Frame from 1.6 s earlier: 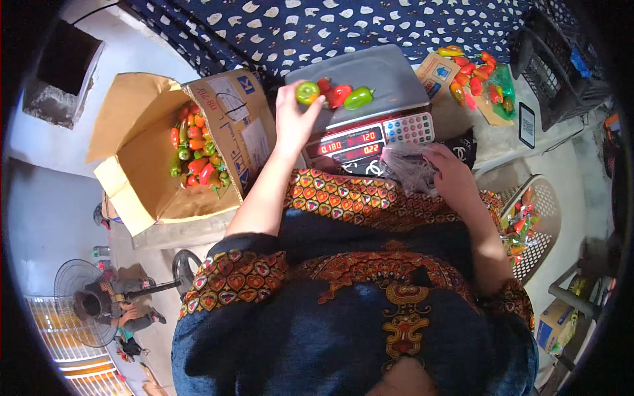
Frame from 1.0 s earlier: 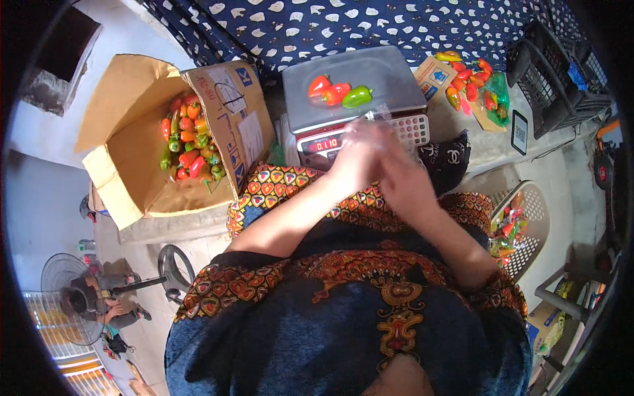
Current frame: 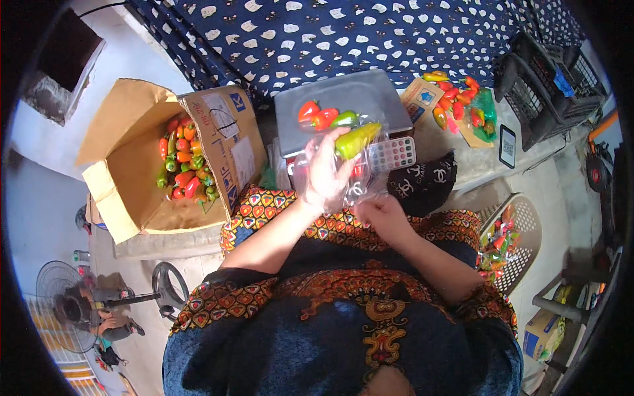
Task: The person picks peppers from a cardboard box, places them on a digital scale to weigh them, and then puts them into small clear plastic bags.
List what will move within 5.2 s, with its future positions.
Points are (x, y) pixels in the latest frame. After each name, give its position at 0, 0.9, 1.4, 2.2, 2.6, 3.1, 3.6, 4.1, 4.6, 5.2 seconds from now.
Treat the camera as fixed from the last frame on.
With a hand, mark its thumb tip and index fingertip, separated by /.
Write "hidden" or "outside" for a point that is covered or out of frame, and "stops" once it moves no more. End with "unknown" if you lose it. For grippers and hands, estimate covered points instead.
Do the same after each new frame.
yellow-green pepper: (357, 140) (379, 188) (397, 190) (385, 173) (387, 176) (397, 187) (407, 198) (389, 181) (385, 183) (379, 187)
red pepper: (308, 111) (308, 111) (318, 105) (305, 108) (300, 90) (330, 129) (365, 177) (380, 208) (385, 195) (387, 195)
clear plastic bag: (349, 160) (359, 183) (399, 178) (393, 159) (393, 162) (394, 177) (381, 184) (358, 199) (358, 192) (379, 172)
left hand: (355, 160)/(346, 131) (372, 194)/(375, 177) (325, 108)/(325, 101) (306, 112)/(303, 100) (316, 95)/(306, 82) (385, 169)/(389, 166) (362, 166)/(374, 179) (372, 217)/(380, 202) (375, 205)/(388, 184) (356, 122)/(359, 113)
right hand: (354, 211)/(357, 220) (350, 222)/(350, 213) (425, 166)/(411, 151) (415, 138)/(395, 113) (416, 154)/(401, 127) (374, 185)/(368, 158) (361, 216)/(352, 185) (324, 251)/(313, 228) (340, 244)/(322, 217) (401, 174)/(385, 140)

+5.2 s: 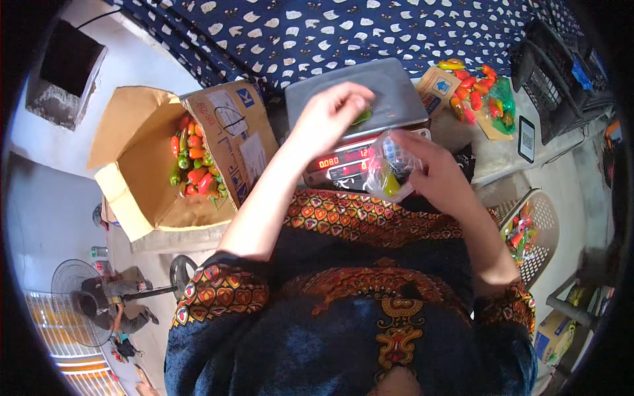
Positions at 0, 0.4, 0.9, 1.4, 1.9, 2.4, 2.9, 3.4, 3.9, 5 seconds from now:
yellow-green pepper: (390, 184) (385, 167) (391, 181) (391, 177) (392, 173) (382, 198) (370, 229) (353, 266) hidden (320, 326)
red pepper: (400, 192) (400, 194) (408, 195) (412, 190) (417, 185) (413, 210) (408, 241) (400, 276) (385, 322) (365, 327)
green pepper: (362, 116) (362, 109) (393, 143) (405, 174) (399, 161) (395, 184) (390, 213) (381, 251) hidden (328, 318)
red pepper: (333, 111) (333, 111) (333, 111) (333, 111) (329, 102) (337, 127) (351, 176) (376, 283) hidden hidden
clear plastic bag: (390, 168) (394, 159) (403, 165) (402, 164) (388, 155) (384, 163) (365, 175) (370, 217) (355, 294) (388, 278)
left hand: (364, 115)/(368, 105) (363, 119)/(354, 103) (401, 164)/(411, 141) (404, 176)/(411, 162) (331, 117)/(333, 101) (398, 195)/(403, 187) (398, 193)/(402, 186) (337, 243)/(341, 212) (390, 263)/(403, 234) (425, 258)/(446, 212)
right hand: (414, 171)/(396, 134) (424, 154)/(403, 113) (420, 173)/(409, 126) (427, 182)/(408, 138) (428, 157)/(401, 113) (404, 179)/(385, 131) (392, 187)/(367, 153) (418, 200)/(379, 146) (392, 317)/(337, 297) (340, 301)/(322, 288)

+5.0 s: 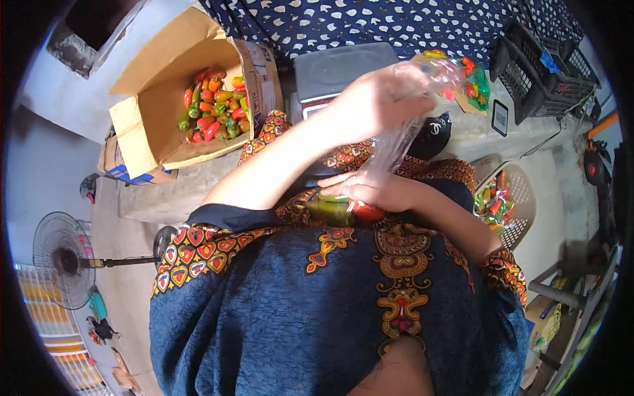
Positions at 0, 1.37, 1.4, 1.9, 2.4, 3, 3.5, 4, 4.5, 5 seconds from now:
yellow-green pepper: (327, 212) (330, 212) (331, 212) (329, 217) (318, 212) (379, 113) (402, 171) (383, 124) hidden hidden
red pepper: (369, 212) hidden hidden hidden hidden (386, 155) (396, 121) (394, 172) (387, 182) (377, 196)
green pepper: (335, 203) hidden hidden hidden (334, 213) (362, 118) (393, 153) (383, 140) (403, 168) (392, 184)
red pepper: hidden hidden hidden hidden hidden (365, 152) (374, 118) (403, 149) (386, 142) (370, 176)
clear plastic bag: (386, 158) (380, 157) (384, 158) (404, 205) (422, 184) (420, 133) (412, 140) (413, 147) (413, 145) (368, 169)
left hand: (413, 124)/(422, 95) (347, 192)/(350, 173) (348, 193)/(351, 174) (384, 190)/(395, 177) (423, 183)/(422, 169) (386, 166)/(367, 110) (361, 125)/(350, 100) (363, 145)/(366, 125) (382, 158)/(386, 126) (279, 68)/(275, 83)
right hand: (344, 195)/(325, 194) (339, 196)/(331, 188) (340, 197)/(331, 188) (351, 212)/(344, 201) (343, 195)/(343, 190) (394, 111)/(387, 122) (411, 113)/(399, 120) (419, 112)/(399, 121) (393, 124)/(379, 127) (365, 151)/(361, 166)

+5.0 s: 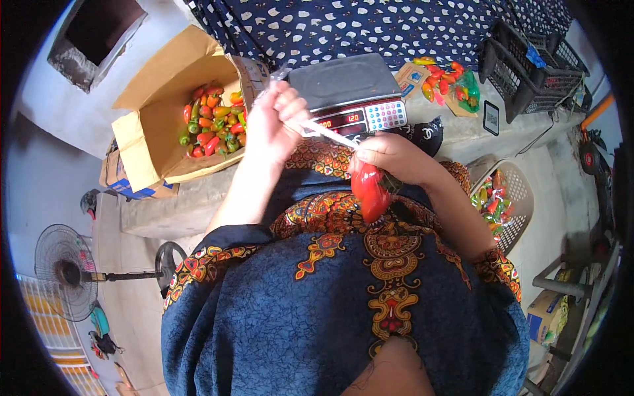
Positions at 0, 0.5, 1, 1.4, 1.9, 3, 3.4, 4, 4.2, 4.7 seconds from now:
yellow-green pepper: hidden hidden hidden (354, 199) hidden (334, 148) (341, 163) (374, 201) (366, 185) (340, 113)
red pepper: (372, 198) (396, 206) (406, 215) (395, 207) hidden (380, 210) (390, 178) (375, 182) (370, 183) (357, 186)
green pepper: (386, 186) (374, 203) (361, 220) (364, 199) (358, 113) (353, 162) (355, 166) (360, 182) (361, 171) (351, 136)
red pepper: (365, 179) (380, 204) (389, 214) (383, 202) (352, 146) (385, 173) (380, 163) (390, 165) (384, 155) (378, 156)
clear plastic bag: (363, 173) (386, 201) (388, 211) (378, 197) (362, 143) (370, 175) (369, 162) (374, 181) (369, 170) (360, 146)
left hand: (275, 82)/(273, 96) (368, 189)/(371, 166) (366, 189)/(362, 181) (354, 171)/(349, 167) (379, 168)/(380, 190) (375, 163)/(384, 165) (349, 141)/(345, 153) (368, 145)/(379, 148) (360, 145)/(359, 147) (374, 145)/(380, 145)
right hand: (359, 156)/(356, 171) (363, 187)/(365, 196) (361, 208)/(357, 215) (363, 173)/(352, 175) (378, 116)/(374, 127) (377, 130)/(363, 135) (371, 132)/(372, 134) (369, 139)/(360, 142) (375, 134)/(372, 134) (377, 119)/(365, 123)

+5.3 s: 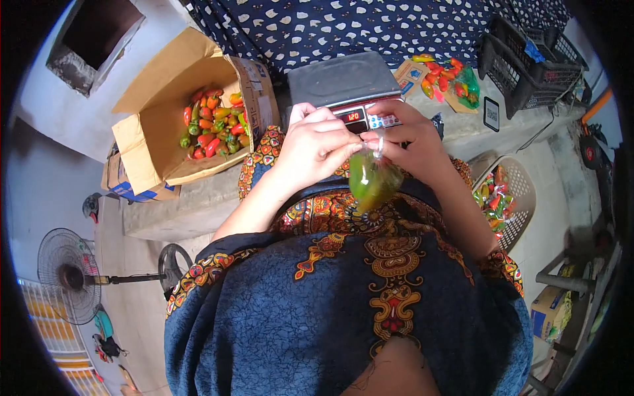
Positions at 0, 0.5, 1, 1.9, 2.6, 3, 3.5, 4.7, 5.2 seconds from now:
clear plastic bag: (373, 176) (364, 179) (373, 175) (501, 195) hidden hidden hidden hidden hidden
left hand: (356, 150)/(355, 146) (364, 162)/(361, 152) (371, 177)/(376, 150) (366, 167)/(371, 154) (375, 148)/(400, 147) (375, 139)/(370, 140) (371, 156)/(366, 152) (292, 134)/(290, 134) (293, 146)/(294, 139)
right hand: (372, 148)/(369, 141) (371, 160)/(370, 157) (377, 146)/(375, 141) (486, 149)/(487, 150) (418, 143)/(419, 141) (407, 144)/(407, 141) (404, 149)/(407, 148) (396, 149)/(398, 149) (398, 150)/(399, 148)

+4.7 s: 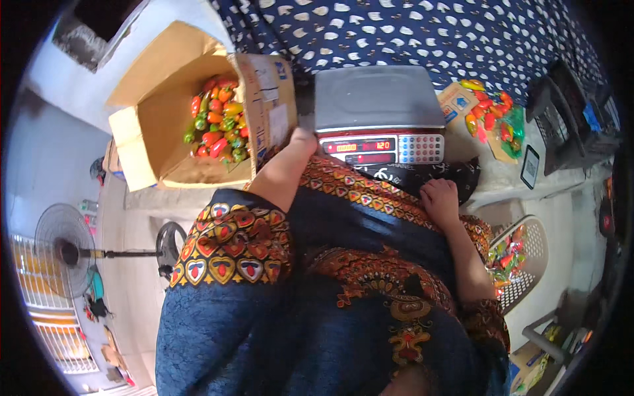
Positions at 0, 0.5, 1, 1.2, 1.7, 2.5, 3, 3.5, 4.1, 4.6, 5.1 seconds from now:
clear plastic bag: hidden hidden hidden hidden (367, 168) (398, 188) (466, 180) (472, 166) (429, 255) (423, 247) (429, 240)
left hand: (311, 143)/(309, 141) (310, 157)/(313, 148) (314, 151)/(314, 146) (309, 145)/(307, 142) (370, 144)/(375, 141) (332, 155)/(339, 158) (386, 203)/(365, 152) (397, 200)/(405, 202) (402, 223)/(406, 221) (390, 210)/(394, 207) (397, 211)/(398, 213)
right hand: (423, 194)/(425, 193) (425, 193)/(426, 191) (426, 193)/(427, 192) (426, 193)/(428, 192) (396, 189)/(409, 148) (455, 210)/(449, 225) (476, 174)/(471, 175) (489, 170)/(481, 175) (433, 231)/(447, 206) (412, 211)/(412, 207) (430, 195)/(432, 206)

